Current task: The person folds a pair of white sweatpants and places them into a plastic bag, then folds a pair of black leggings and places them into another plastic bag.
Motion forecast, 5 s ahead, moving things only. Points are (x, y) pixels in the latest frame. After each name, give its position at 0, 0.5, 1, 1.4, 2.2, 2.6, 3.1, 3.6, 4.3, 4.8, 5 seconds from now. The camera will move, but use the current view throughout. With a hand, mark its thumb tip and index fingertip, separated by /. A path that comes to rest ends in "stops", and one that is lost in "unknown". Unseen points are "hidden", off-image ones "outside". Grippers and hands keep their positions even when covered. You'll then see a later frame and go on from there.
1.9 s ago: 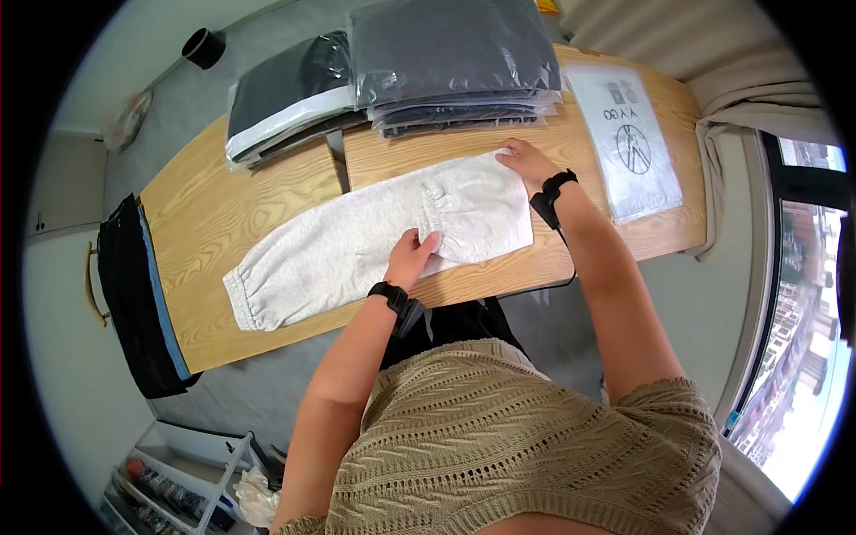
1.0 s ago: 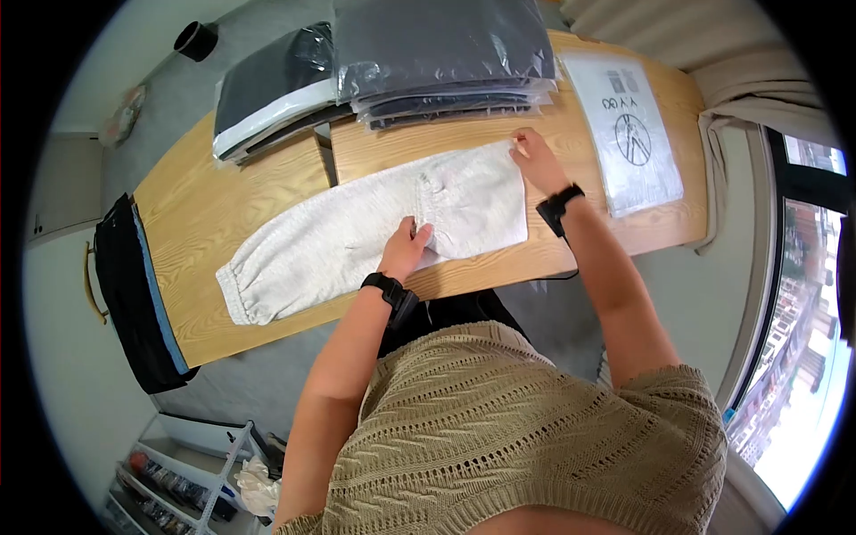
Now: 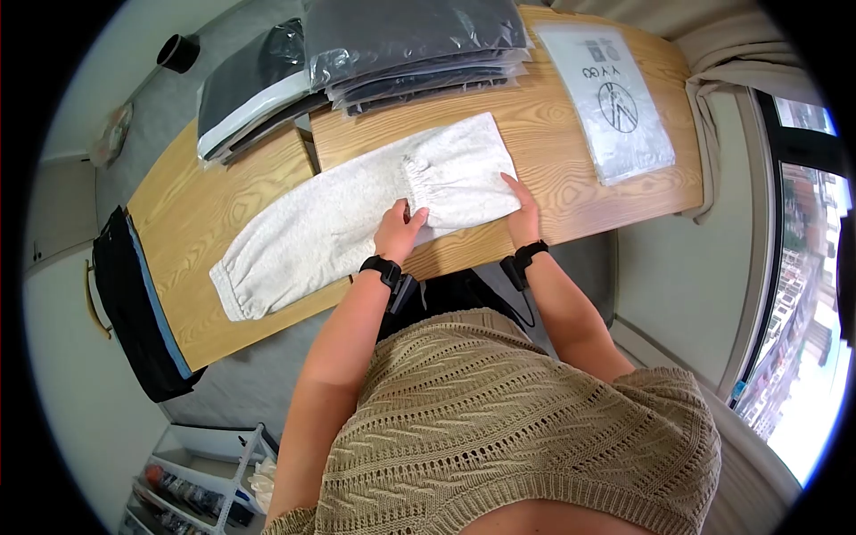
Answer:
white sweatpants: (368, 210) (368, 209) (369, 208) (366, 209) (308, 235) (305, 239) (296, 244) (340, 209) (339, 217) stops
left hand: (426, 207)/(411, 207) (424, 208)/(412, 205) (424, 206)/(411, 205) (419, 212)/(405, 208) (330, 289)/(332, 267) (226, 295)/(212, 300) (215, 296)/(223, 285) (369, 209)/(364, 213) (367, 274)/(362, 233) (331, 259)/(313, 216) (343, 259)/(326, 209)
right hand: (506, 196)/(500, 173) (520, 203)/(505, 173) (502, 190)/(502, 175) (459, 199)/(459, 192) (357, 259)/(331, 242) (342, 277)/(315, 255) unknown

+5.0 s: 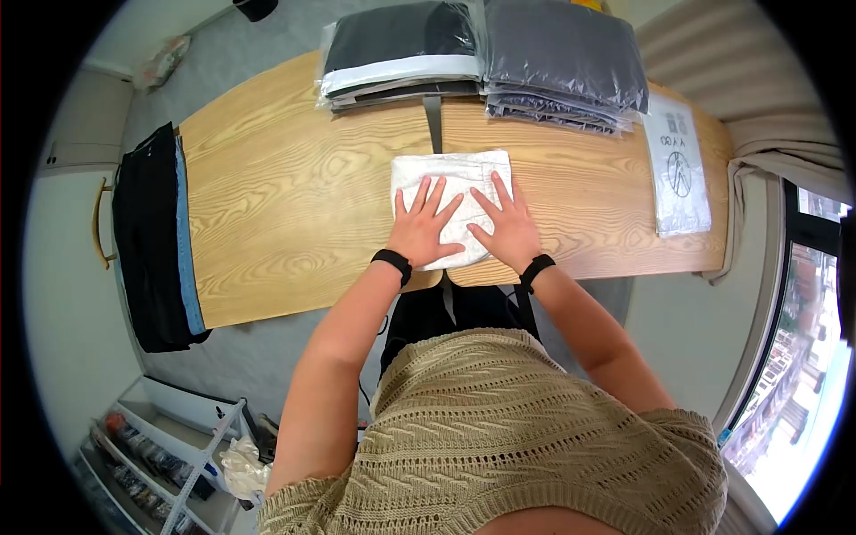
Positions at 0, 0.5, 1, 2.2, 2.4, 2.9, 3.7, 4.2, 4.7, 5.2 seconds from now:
white sweatpants: (452, 206) (454, 202) (441, 208) (462, 202) (462, 202) (463, 200) (472, 199) (441, 191) (361, 228) (364, 225)
clear plastic bag: (677, 165) (677, 165) (679, 162) (457, 171) (388, 217) (345, 217) (303, 207) (292, 214) (279, 192) (279, 192)
left hand: (459, 245)/(460, 192) (458, 246)/(454, 192) (454, 246)/(445, 193) (364, 208)/(371, 190) (309, 253)/(299, 221) (316, 253)/(294, 230) (245, 250)/(230, 242) (282, 294)/(276, 281) (325, 294)/(328, 294) (325, 289)/(322, 280)
right hand: (474, 223)/(474, 188) (514, 214)/(516, 179) (658, 187)/(668, 185) (415, 282)/(423, 275) (349, 298)/(354, 291) (465, 210)/(487, 185) (478, 213)/(483, 196) (426, 231)/(435, 182) (342, 230)/(359, 204) (350, 235)/(361, 205)

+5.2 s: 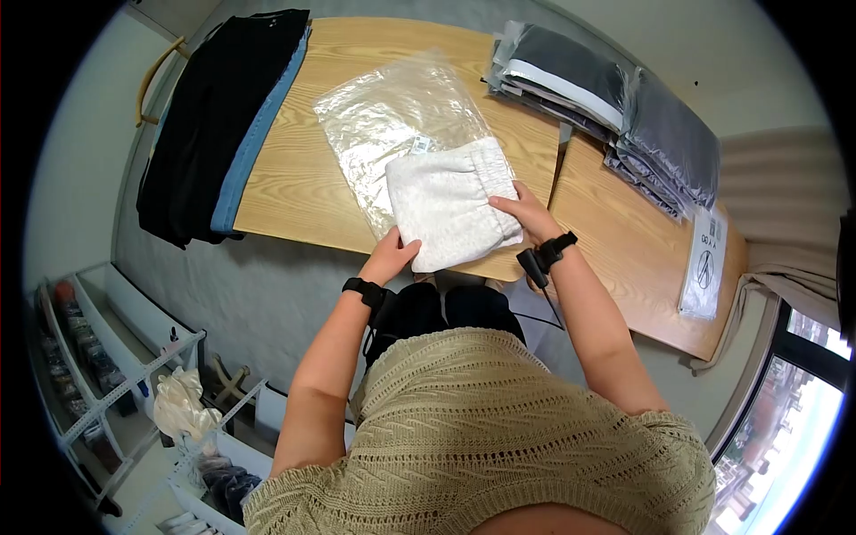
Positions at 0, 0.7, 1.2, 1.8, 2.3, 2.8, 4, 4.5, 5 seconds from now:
white sweatpants: (452, 203) (460, 205) (415, 211) (422, 208) (432, 205) (478, 213) (451, 210) (463, 211) (463, 209)
left hand: (421, 238)/(413, 231) (400, 217)/(406, 205) (329, 245)/(312, 233) (357, 204)/(345, 185) (497, 219)/(490, 206) (512, 255)/(513, 247) (468, 230)/(468, 222) (493, 227)/(465, 219) (483, 223)/(460, 211)
right hand: (491, 197)/(494, 179) (444, 232)/(467, 210) (500, 206)/(513, 203) (507, 228)/(515, 221) (520, 231)/(530, 217) (607, 264)/(617, 256) (478, 235)/(496, 207) (569, 266)/(586, 241) (579, 259)/(576, 234)

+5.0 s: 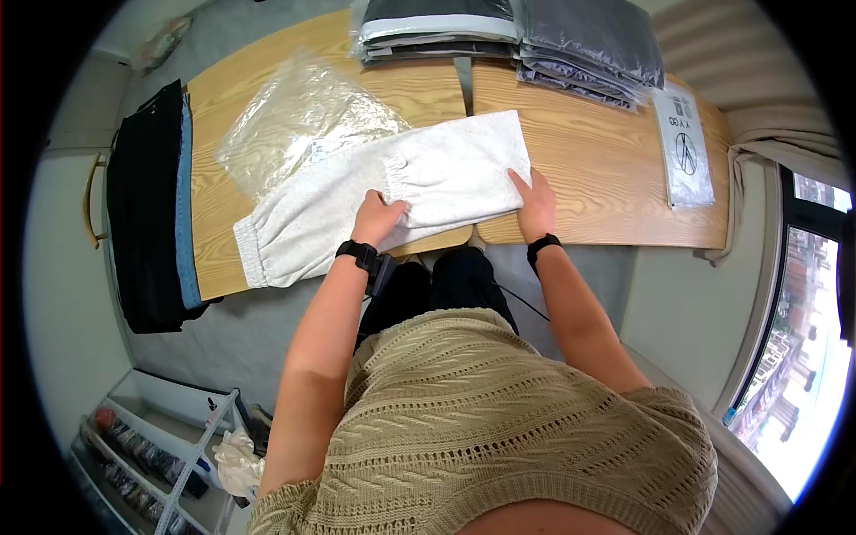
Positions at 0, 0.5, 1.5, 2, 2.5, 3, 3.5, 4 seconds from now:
white sweatpants: (385, 191) (375, 192) (365, 203) (370, 202) (461, 161) (461, 174) (446, 177) (398, 192)
left hand: (403, 199)/(380, 195) (397, 191)/(383, 198) (252, 239)/(231, 237) (254, 246)/(257, 237) (507, 148)/(487, 146) (385, 205)/(396, 186) (407, 218)/(385, 185) (358, 236)/(348, 218)
right hand: (528, 193)/(512, 168) (412, 220)/(408, 179) (394, 224)/(391, 189) (396, 220)/(392, 187) (407, 218)/(403, 199) (435, 262)/(432, 241) (502, 165)/(537, 156) (458, 165)/(454, 139)

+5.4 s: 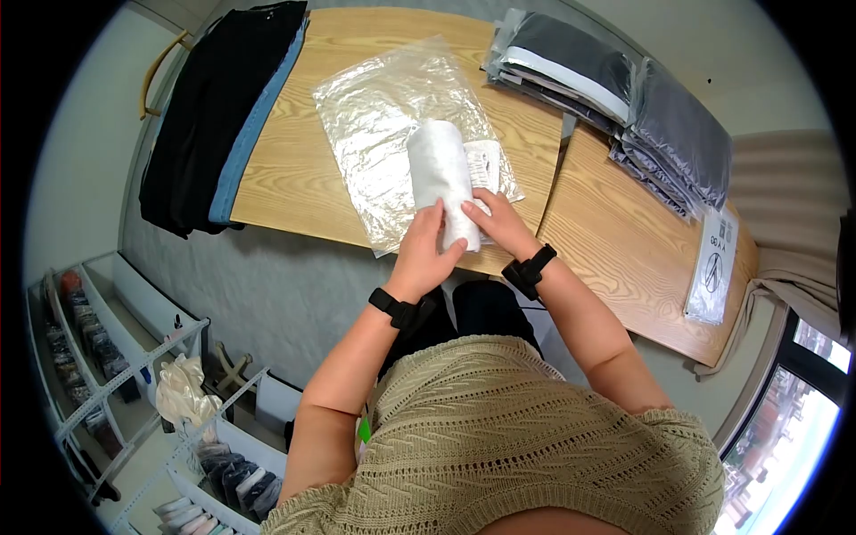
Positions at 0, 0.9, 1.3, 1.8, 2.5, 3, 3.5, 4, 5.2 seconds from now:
white sweatpants: (448, 181) (548, 221) (551, 240) (566, 235) (566, 246) (493, 237) (451, 230) (466, 237) (460, 196)
clear plastic bag: (404, 134) (407, 141) (410, 141) (412, 145) (408, 139) (401, 135) (395, 136) (401, 138) (442, 97)
left hand: (459, 240)/(440, 197) (408, 243)/(406, 235) (407, 241)/(405, 238) (468, 237)/(479, 217) (413, 240)/(408, 216) (374, 227)/(388, 205) (382, 218)/(389, 171) (394, 233)/(426, 182) (449, 238)/(483, 202)
right hand: (462, 205)/(466, 192) (564, 254)/(569, 222) (564, 274)/(570, 242) (575, 267)/(582, 241) (574, 278)/(583, 252) (510, 281)/(521, 240) (478, 282)/(477, 248) (492, 276)/(486, 248) (483, 228)/(475, 203)

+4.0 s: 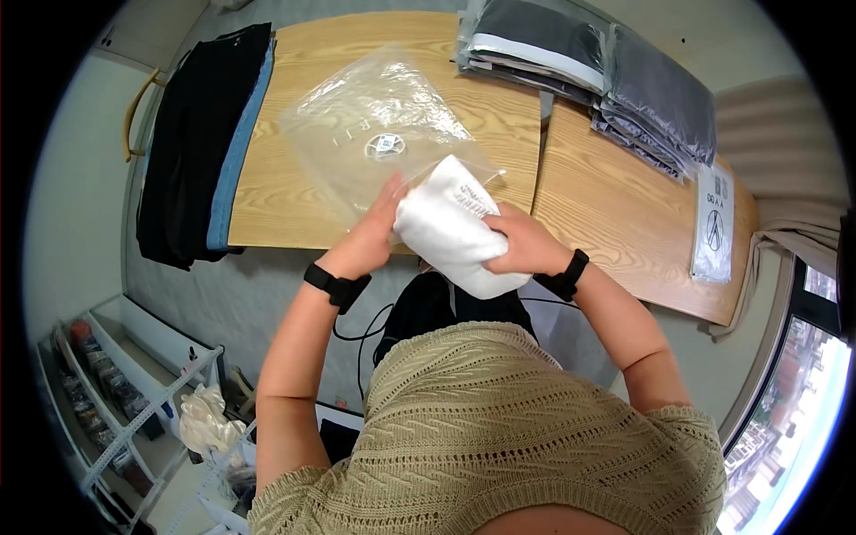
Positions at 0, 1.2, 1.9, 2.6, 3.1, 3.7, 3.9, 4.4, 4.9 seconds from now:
white sweatpants: (457, 225) (444, 185) (453, 163) (416, 158) (440, 150) (381, 177) (391, 179) (397, 179) (388, 180)
clear plastic bag: (381, 139) (417, 93) (434, 68) (423, 90) (409, 125) (383, 159) (389, 162) (393, 163) (379, 172)
left hand: (387, 232)/(411, 177) (438, 227)/(466, 187) (412, 204)/(437, 182) (409, 251)/(440, 233) (367, 256)/(360, 251) (363, 263)/(355, 266) (370, 268)/(364, 274) (374, 278)/(366, 282) (378, 277)/(373, 290)
right hand: (489, 260)/(479, 234) (473, 214)/(461, 190) (484, 193)/(472, 174) (438, 201)/(447, 168) (428, 182)/(456, 149) (424, 174)/(425, 154) (444, 170)/(449, 147) (422, 221)/(413, 192) (477, 227)/(473, 213)

